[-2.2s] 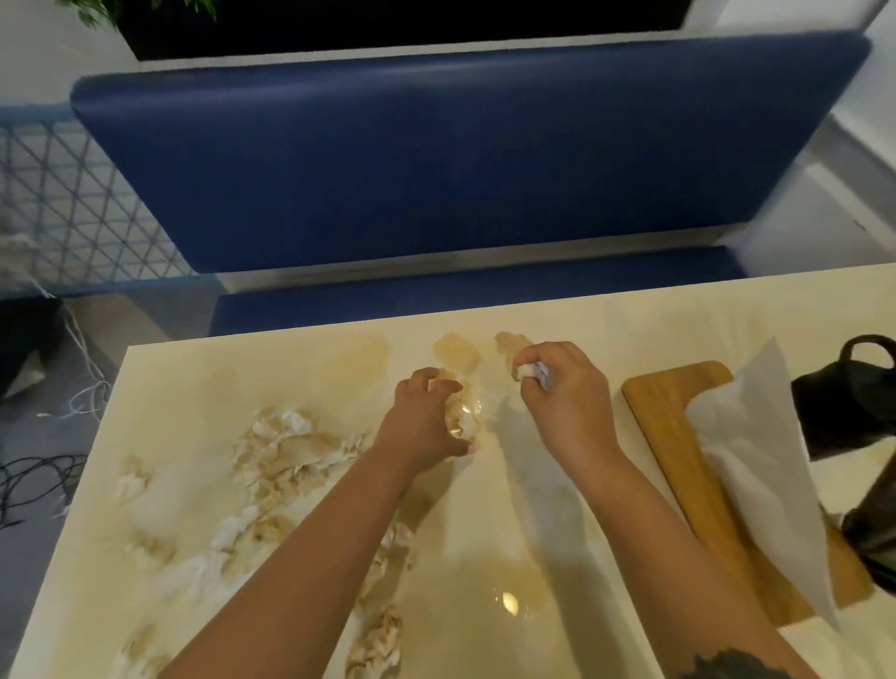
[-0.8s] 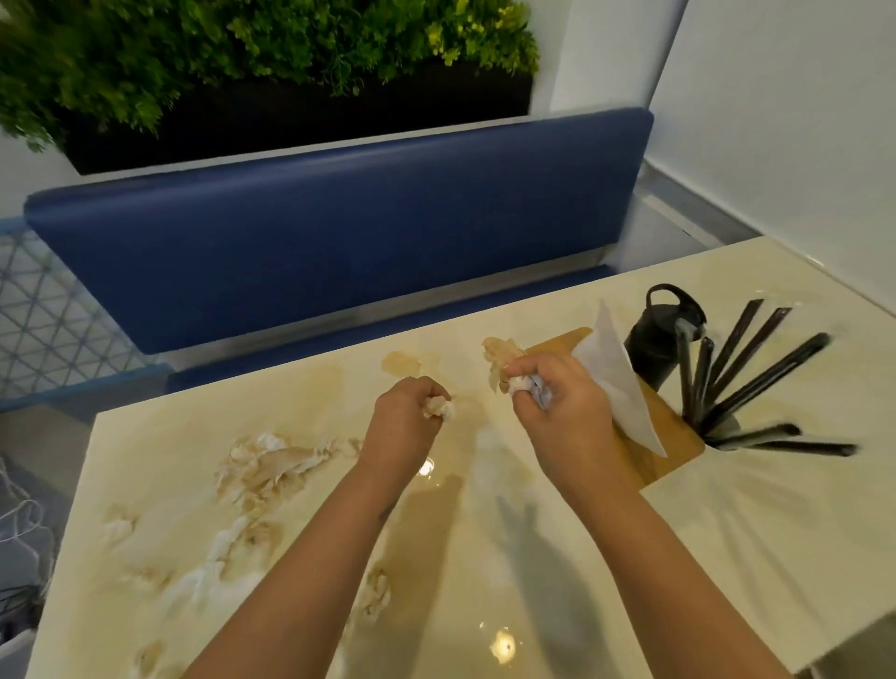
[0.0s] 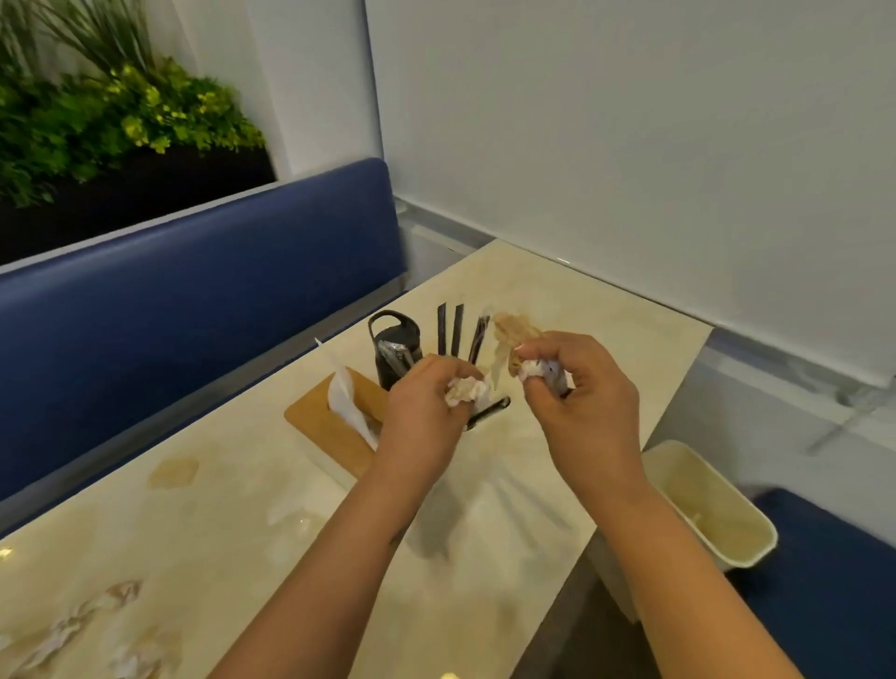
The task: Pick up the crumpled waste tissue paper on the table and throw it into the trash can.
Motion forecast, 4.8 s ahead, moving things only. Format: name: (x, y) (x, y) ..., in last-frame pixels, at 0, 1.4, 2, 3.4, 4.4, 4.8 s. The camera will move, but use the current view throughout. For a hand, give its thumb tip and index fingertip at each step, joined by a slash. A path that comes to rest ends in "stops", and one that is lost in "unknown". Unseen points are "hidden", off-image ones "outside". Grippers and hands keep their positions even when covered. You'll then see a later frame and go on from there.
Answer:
crumpled brown-stained tissue: (526, 353) (878, 401) (790, 416) hidden hidden hidden
small crumpled white tissue: (465, 391) (751, 436) hidden hidden hidden hidden
left hand: (466, 394)/(477, 380) (750, 449)/(755, 428) (730, 427)/(743, 417) (764, 344)/(775, 320) (307, 385)/(304, 352) (54, 560)/(51, 527)
right hand: (535, 377)/(520, 355) (876, 420)/(872, 401) (797, 426)/(784, 409) (807, 346)/(811, 318) (319, 361)/(309, 325) (108, 522)/(86, 499)

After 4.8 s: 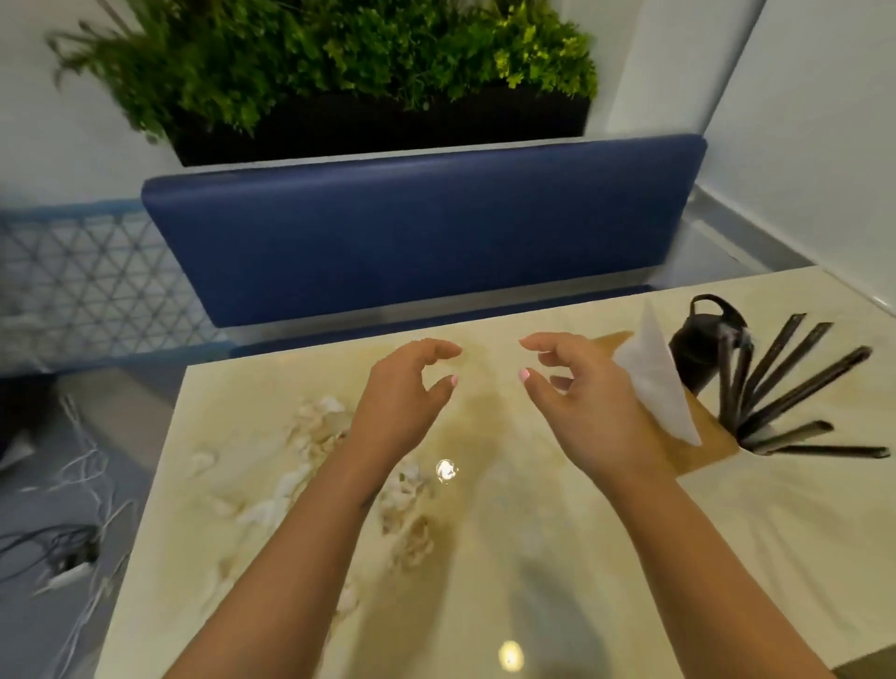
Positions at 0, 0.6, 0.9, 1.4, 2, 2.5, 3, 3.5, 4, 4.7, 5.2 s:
crumpled stained tissue wad: (402, 494) (402, 494) (404, 484) (385, 456) (405, 442) (521, 407) (824, 382) outside outside hidden hidden
crumpled stained tissue piece: (414, 542) (414, 542) (414, 542) (405, 550) (439, 502) (564, 435) (834, 430) outside outside outside hidden
left hand: (456, 373)/(460, 349) (379, 526)/(420, 461) (395, 499)/(417, 477) (390, 468)/(400, 448) (412, 456)/(420, 433) (520, 421)/(531, 399) (781, 399)/(810, 378) outside outside outside outside
right hand: (522, 366)/(520, 342) (454, 430)/(447, 408) (448, 452)/(442, 433) (388, 570)/(383, 524) (439, 500)/(428, 499) (559, 437)/(551, 428) (840, 426)/(837, 413) outside outside outside outside

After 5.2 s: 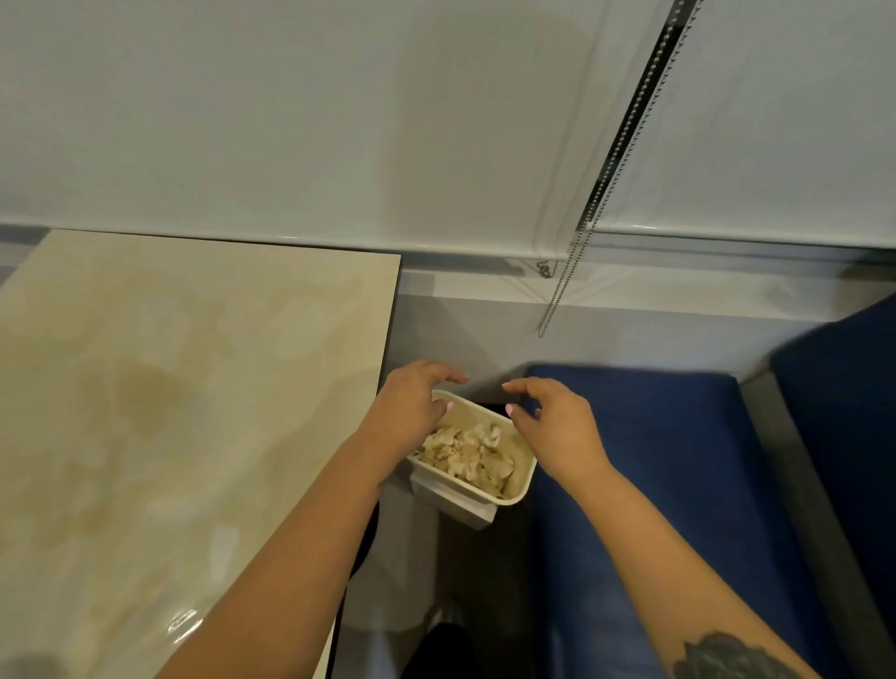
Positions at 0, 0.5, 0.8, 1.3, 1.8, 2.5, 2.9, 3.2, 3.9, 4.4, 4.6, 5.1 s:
left hand: (450, 404)/(465, 377) (453, 408)/(463, 377) (417, 435)/(428, 395) outside/(65, 643) unknown
right hand: (509, 406)/(502, 383) (504, 417)/(497, 388) (474, 434)/(462, 402) outside unknown

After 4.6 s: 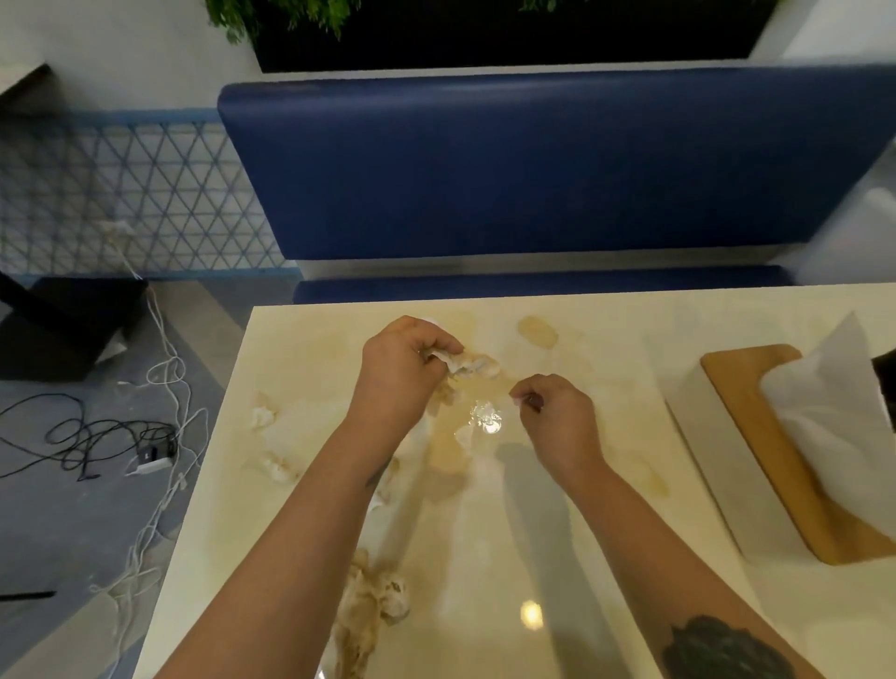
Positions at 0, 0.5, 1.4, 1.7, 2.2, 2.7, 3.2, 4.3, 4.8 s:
large twisted stained tissue: (462, 367) (642, 413) outside hidden outside outside outside hidden hidden
tiny tissue scrap: (519, 400) (678, 442) outside hidden hidden outside outside hidden hidden
left hand: (431, 361)/(457, 347) (592, 390)/(639, 392) outside outside outside outside outside outside unknown
right hand: (534, 404)/(512, 395) (689, 448)/(671, 432) outside unknown

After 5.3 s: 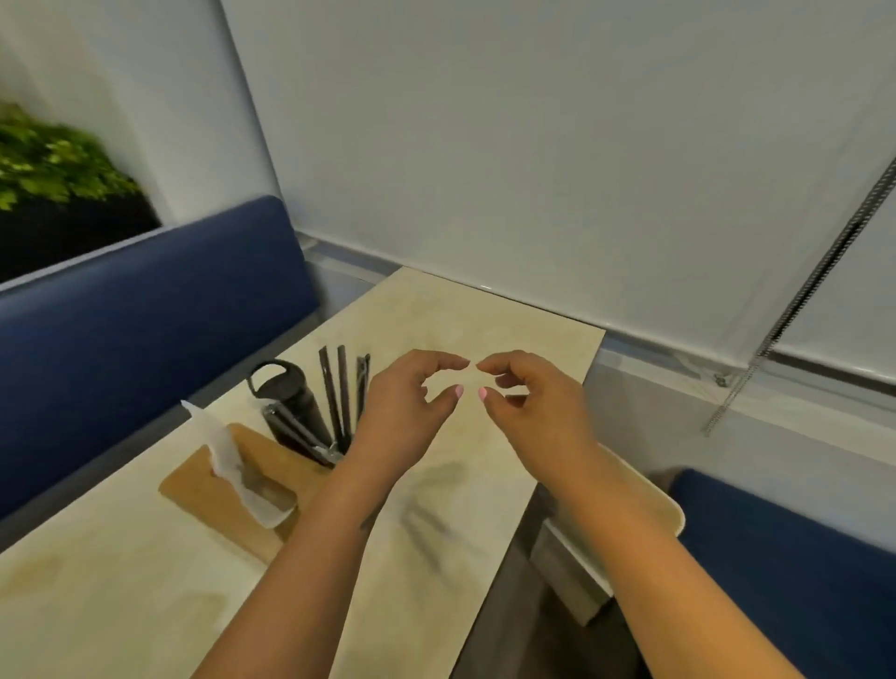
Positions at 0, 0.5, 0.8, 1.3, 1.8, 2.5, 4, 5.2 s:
brown and white soggy tissue: hidden outside outside outside outside outside outside (604, 426)
small pale tissue piece: hidden outside outside outside outside outside (91, 602) (665, 421)
left hand: (461, 384)/(472, 361) (119, 531)/(123, 502) outside outside outside outside outside (593, 430)/(623, 421)
right hand: (478, 386)/(474, 366) (112, 526)/(94, 505) outside outside outside outside (97, 600)/(58, 615) (675, 432)/(673, 425)

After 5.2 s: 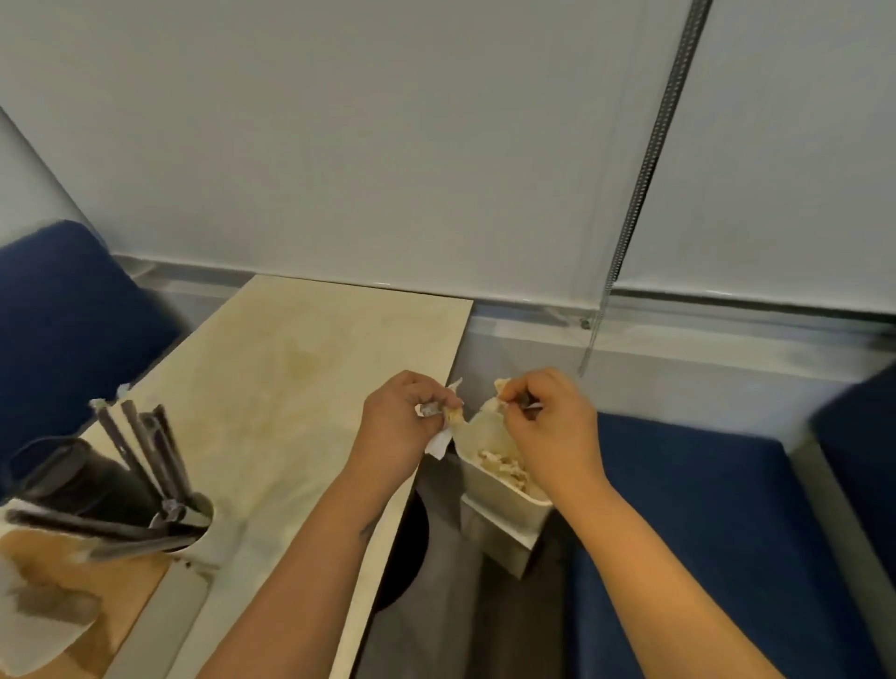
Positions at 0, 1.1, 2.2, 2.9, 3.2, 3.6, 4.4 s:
brown and white soggy tissue: (442, 417) (495, 407) hidden hidden hidden hidden hidden
small pale tissue piece: (500, 396) (547, 356) hidden hidden hidden hidden hidden
left hand: (437, 422)/(459, 408) (506, 388)/(515, 377) (486, 372)/(493, 356) (295, 442)/(297, 415) (92, 561)/(85, 522) outside outside
right hand: (509, 406)/(500, 403) (558, 374)/(548, 369) (517, 374)/(509, 356) (324, 429)/(309, 404) (113, 543)/(72, 522) outside unknown

